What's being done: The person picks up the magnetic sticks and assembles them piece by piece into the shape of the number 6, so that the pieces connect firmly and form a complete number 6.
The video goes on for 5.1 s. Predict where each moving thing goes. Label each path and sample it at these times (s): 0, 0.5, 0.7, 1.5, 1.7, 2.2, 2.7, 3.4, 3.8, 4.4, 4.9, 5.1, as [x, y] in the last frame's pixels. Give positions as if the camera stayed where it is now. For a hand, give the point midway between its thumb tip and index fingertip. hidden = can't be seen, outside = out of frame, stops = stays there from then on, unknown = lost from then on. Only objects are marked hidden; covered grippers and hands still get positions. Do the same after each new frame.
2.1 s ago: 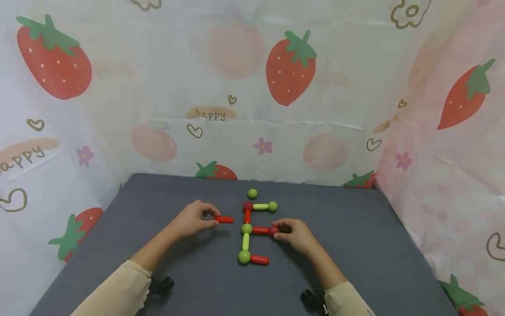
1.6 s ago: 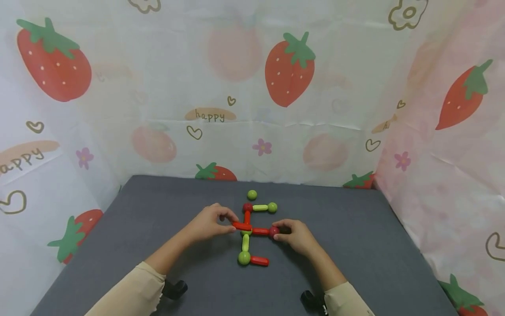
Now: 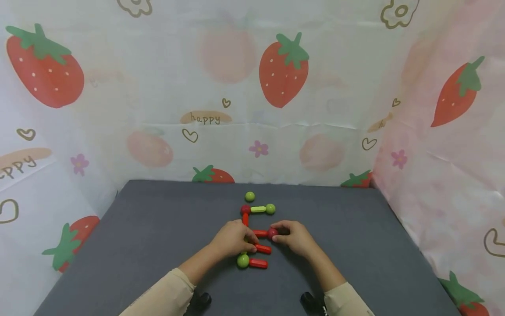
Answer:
red magnetic stick: [263, 248] [262, 249] [262, 249] [262, 249] [262, 249] [262, 249] [262, 249] [262, 249] [263, 250] [269, 246] [278, 246] [279, 245]
left hand: [255, 241] [254, 239] [254, 234] [254, 227] stops
right hand: [267, 227] [267, 227] [267, 227] [267, 226] [267, 227] [267, 227] [264, 226] [258, 242] [258, 244] [264, 240] [273, 241] [274, 241]

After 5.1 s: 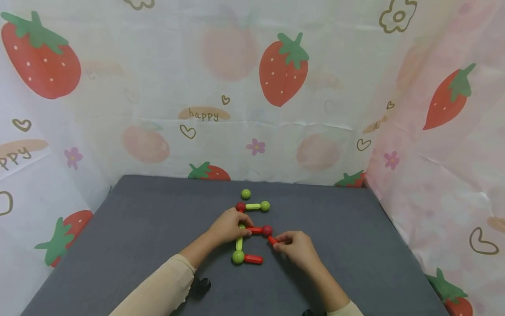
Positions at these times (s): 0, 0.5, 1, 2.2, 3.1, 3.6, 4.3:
right hand: [270, 238] [269, 237] [267, 238] [264, 240] [264, 238] [260, 226] [249, 192]

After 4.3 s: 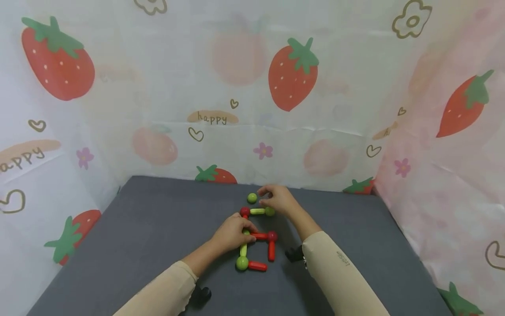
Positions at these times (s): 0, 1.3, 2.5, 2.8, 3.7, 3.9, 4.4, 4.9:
green magnetic ball: [252, 198] [252, 200] [265, 212] [268, 222] [273, 235] [273, 238] [273, 243] [275, 253]
left hand: [255, 231] [254, 231] [254, 230] [254, 229] [257, 254] [257, 259] stops
right hand: [255, 196] [247, 195] [260, 207] [263, 217] [268, 229] [268, 231] [268, 237] [270, 245]

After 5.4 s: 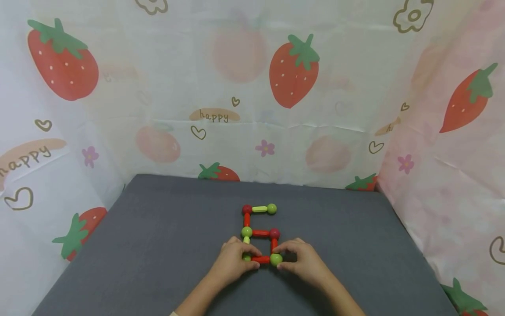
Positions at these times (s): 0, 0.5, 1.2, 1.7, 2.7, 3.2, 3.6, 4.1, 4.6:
right hand: [270, 252] [270, 254] [270, 241] [268, 239] [267, 245] stops

